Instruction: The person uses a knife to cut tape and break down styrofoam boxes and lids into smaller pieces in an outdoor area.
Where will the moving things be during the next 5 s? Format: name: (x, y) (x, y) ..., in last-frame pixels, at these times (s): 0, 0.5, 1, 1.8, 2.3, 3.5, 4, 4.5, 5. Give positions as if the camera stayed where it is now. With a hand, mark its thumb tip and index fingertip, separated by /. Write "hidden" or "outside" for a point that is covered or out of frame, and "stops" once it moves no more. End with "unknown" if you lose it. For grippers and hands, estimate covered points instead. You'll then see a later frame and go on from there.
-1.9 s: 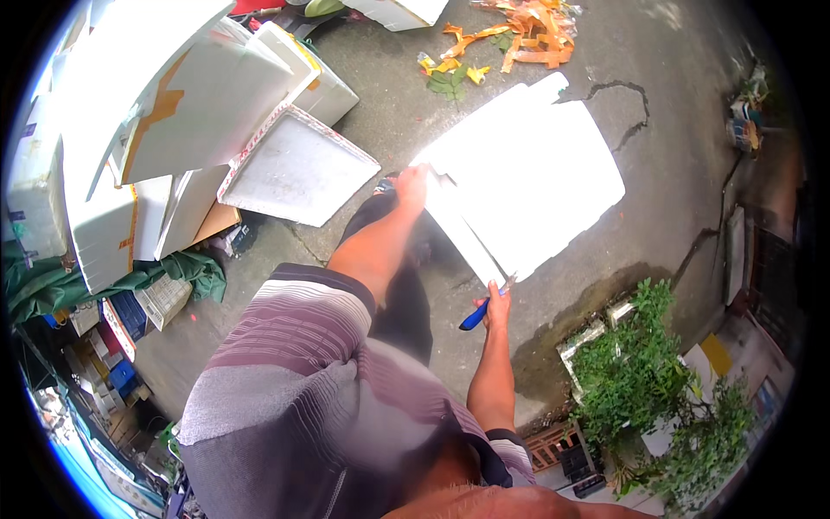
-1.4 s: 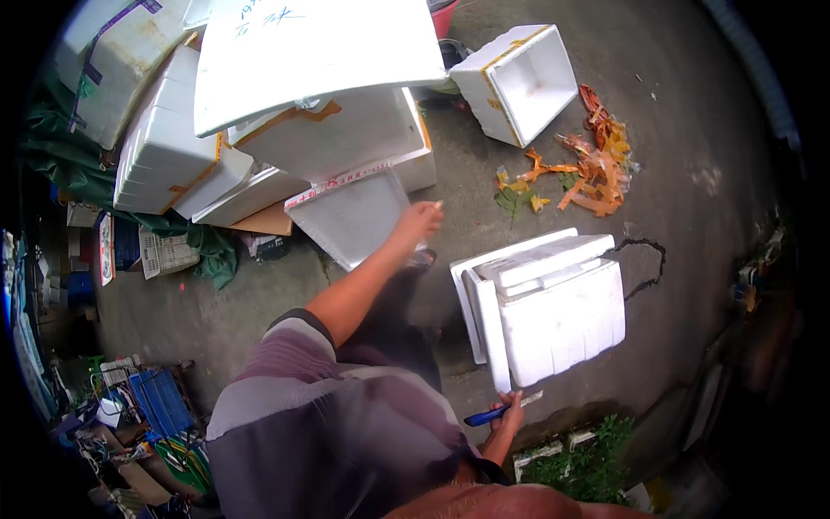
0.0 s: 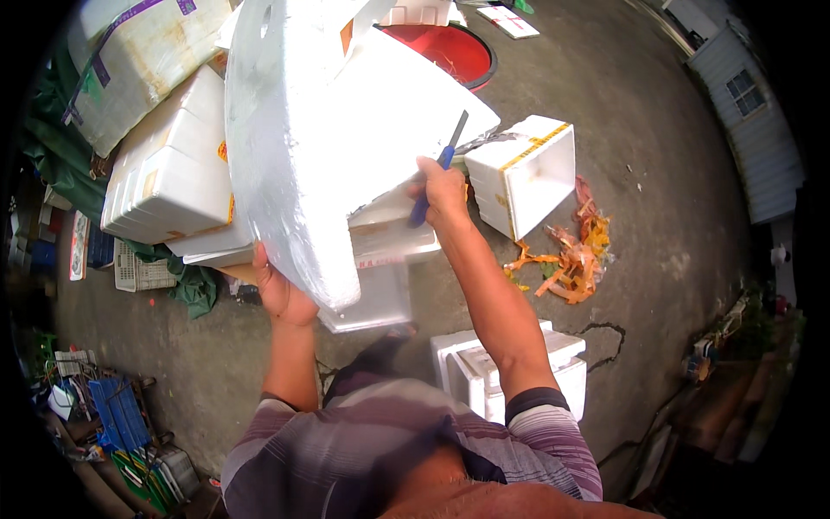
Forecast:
blue-handled knife: (441, 166) (566, 166) (649, 340) (542, 396) (536, 380) (545, 364) (557, 373) stops
foam sheet with blue handwriting: (285, 143) (269, 128) (298, 137) (299, 166) stops
large white foam lid: (409, 117) (462, 117) (560, 217) (566, 375) (541, 355) (503, 348) (513, 330) (510, 326) (512, 306)
white tape strip with blue print: hidden (569, 123) (663, 309) (576, 381) (550, 361) (517, 346) (531, 355) (532, 361) (536, 351)
left hand: (259, 247)/(282, 213) (259, 217)/(276, 197) (302, 207)/(332, 204) (605, 373)/(602, 356) (583, 340)/(575, 319) (548, 312)/(539, 287) (549, 247)/(535, 229) (541, 213)/(526, 201) (538, 224)/(515, 205)
right hand: (417, 156)/(418, 169) (555, 141)/(547, 145) (637, 330)/(630, 318) (535, 385)/(556, 377) (521, 371)/(550, 364) (532, 347)/(530, 346) (542, 361)/(539, 359) (536, 368)/(532, 367) (550, 364)/(547, 358)

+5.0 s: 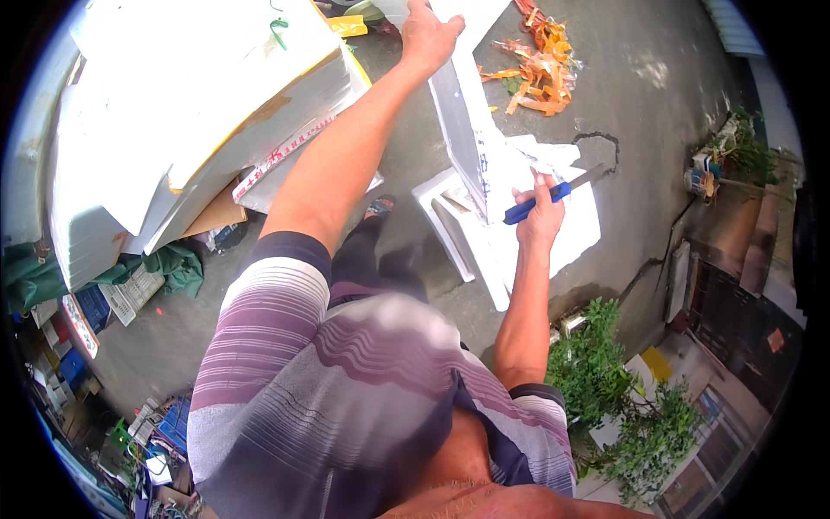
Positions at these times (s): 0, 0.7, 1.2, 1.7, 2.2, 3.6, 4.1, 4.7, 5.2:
blue-handled knife: (555, 193) (519, 171) (476, 179) (469, 236) (527, 276) (467, 179) (444, 169) (577, 261) (588, 324)
large white foam lid: (464, 117) (479, 120) (443, 164) (411, 150) (409, 110) (434, 63) (437, 68) (425, 78) (450, 2)
white tape strip with blue print: (519, 166) (487, 188) (436, 191) (432, 227) (470, 231) (435, 173) (413, 161) (575, 205) (581, 274)
left hand: (461, 19)/(426, 9) (518, 70)/(483, 44) (470, 141)/(456, 129) (408, 81)/(393, 92) (406, 30)/(394, 39) outside (419, 73)/(403, 53) outside outside
right hand: (540, 178)/(536, 173) (492, 172)/(502, 171) (455, 174)/(457, 180) (448, 236)/(452, 239) (517, 264)/(518, 267) (452, 167)/(448, 165) (426, 157)/(419, 161) (595, 262)/(591, 255) (604, 317)/(599, 313)

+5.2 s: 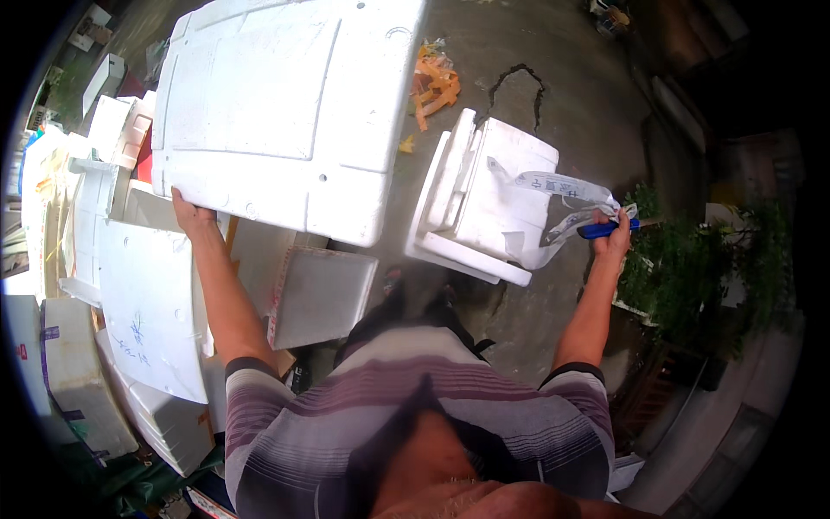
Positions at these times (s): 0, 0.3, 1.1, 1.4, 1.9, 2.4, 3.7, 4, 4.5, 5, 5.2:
blue-handled knife: (615, 227) (664, 296) (560, 274) (541, 269) (579, 229) (419, 203) (391, 178) (383, 192) (492, 65) (514, 46) (524, 111)
large white foam lid: (285, 110) (408, 149) (504, 201) (504, 201) (497, 204) (485, 193) stops
white tape strip with blue print: (571, 195) (647, 231) (519, 287) (496, 281) (403, 216) (387, 224) (370, 193) (360, 206) (448, 40) (471, 27) (459, 85)
left hand: (173, 186)/(183, 173) (291, 160)/(298, 155) (532, 279)/(536, 267) (495, 275)/(480, 283) (398, 208)/(386, 226) (370, 199)/(377, 222) (355, 215)/(355, 210) (361, 227)/(355, 219) (349, 240)/(347, 237) (397, 258)/(394, 255) (411, 244)/(407, 242)
right hand: (622, 209)/(616, 209) (671, 280)/(667, 276) (539, 286)/(528, 274) (527, 284)/(513, 280) (557, 227)/(555, 228) (405, 210)/(406, 209) (378, 191)/(383, 195) (371, 202)/(375, 207) (478, 53)/(481, 57) (510, 52)/(521, 42) (512, 112)/(516, 115)

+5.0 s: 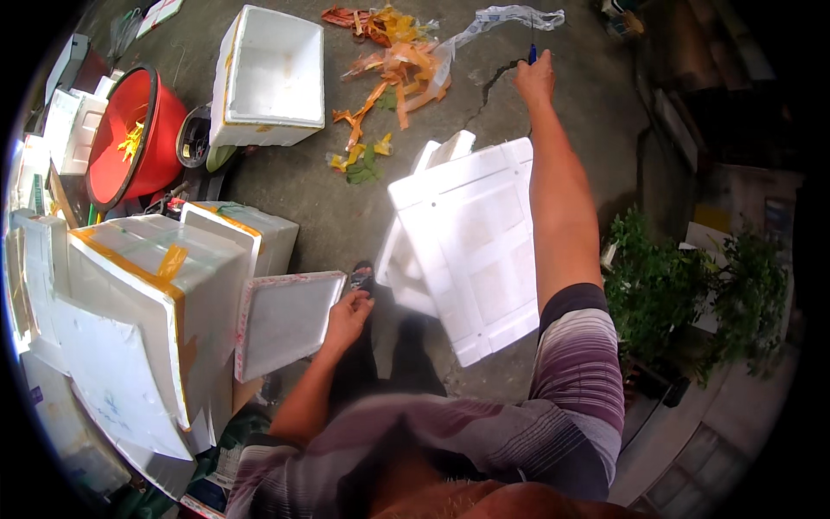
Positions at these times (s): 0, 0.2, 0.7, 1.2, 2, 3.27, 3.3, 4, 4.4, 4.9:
blue-handled knife: (532, 56) (531, 137) (556, 310) (521, 368) (539, 330) (538, 158) (537, 158) (528, 204) (522, 262) (512, 334)
large white foam lid: (473, 247) (473, 247) (476, 242) (648, 223) (493, 229) (485, 219) (485, 219) (487, 223) (489, 237) (491, 233)
white tape strip with blue print: (482, 23) (509, 117) stops
left hand: (370, 302)/(367, 295) (386, 283)/(380, 276) (417, 242)/(411, 240) (484, 179)/(489, 147) (471, 260)/(472, 234) (483, 255)/(474, 223) (483, 255)/(474, 224) (484, 252)/(474, 220) (486, 246)/(479, 214) unknown
right hand: (525, 62)/(541, 52) (516, 137)/(519, 138) (548, 300)/(548, 304) (525, 357)/(521, 356) (536, 327)/(533, 326) (536, 157)/(538, 164) (536, 156)/(538, 163) (526, 208)/(528, 214) (519, 266)/(523, 274) (508, 340)/(514, 345)

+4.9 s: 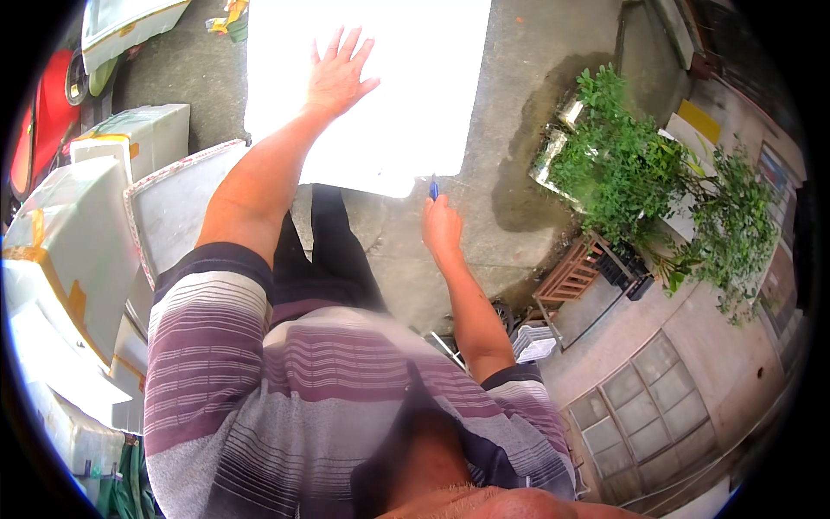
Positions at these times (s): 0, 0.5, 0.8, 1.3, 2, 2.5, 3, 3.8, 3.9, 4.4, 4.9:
blue-handled knife: (433, 192) (475, 160) (463, 157) (422, 163) (493, 138) (560, 239) (429, 112) (715, 283) (704, 294) (450, 212) (401, 202)
large white foam lid: (370, 57) (376, 52) (363, 67) (297, 92) (320, 47) (404, 47) (215, 93) (462, 102) (460, 159) (282, 222) (269, 200)
narrow white foam strip: hidden hidden hidden (412, 53) (356, 21) stops
white foam panel: (343, 187) (343, 187) (343, 187) (343, 187) (343, 187) (343, 187) (343, 187) (318, 175) (315, 173) (319, 179) (262, 211)
right hand: (427, 200)/(437, 206) (468, 152)/(471, 150) (445, 158)/(453, 148) (397, 173)/(392, 156) (472, 137)/(477, 121) (548, 209)/(599, 188) (461, 85)/(449, 41) (684, 278)/(705, 233) (668, 287)/(690, 240) (447, 220)/(448, 198) (407, 214)/(398, 184)

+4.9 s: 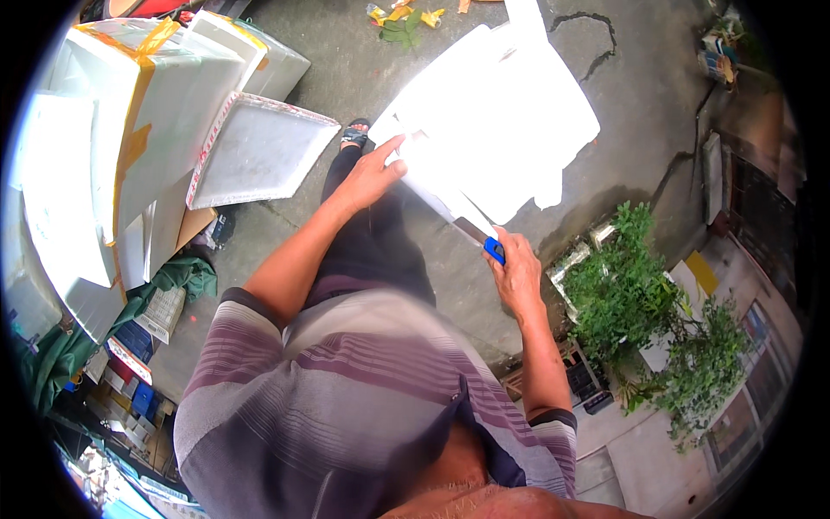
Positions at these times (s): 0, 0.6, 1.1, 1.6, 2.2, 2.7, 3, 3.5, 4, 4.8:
blue-handled knife: (492, 245) (457, 218) (444, 205) (456, 209) (508, 196) (548, 187) (546, 191) (470, 245) (467, 249) (478, 206)
large white foam lid: (441, 188) (459, 179) (459, 174) (472, 174) (466, 180) (475, 192) stops
narrow white foam strip: (539, 101) (539, 101) (539, 101) (539, 101) (539, 101) (539, 101) (550, 111) (526, 167) (493, 178) (485, 186)
white foam panel: (425, 192) (438, 191) (440, 187) (459, 184) (453, 190) (475, 208) stops
left hand: (405, 161)/(402, 139) (401, 160)/(386, 142) (385, 149)/(378, 134) (397, 163)/(384, 139) (392, 154)/(381, 131) (401, 140)/(395, 114) (398, 139)/(393, 118) (453, 179)/(447, 167) (451, 182)/(447, 180) (444, 177)/(437, 173)
right hand: (490, 256)/(498, 231) (456, 228)/(465, 210) (442, 212)/(449, 204) (448, 213)/(463, 214) (454, 199)/(459, 200) (540, 191)/(557, 188) (535, 192)/(544, 191) (461, 241)/(462, 245) (461, 239)/(460, 242) (480, 201)/(472, 202)

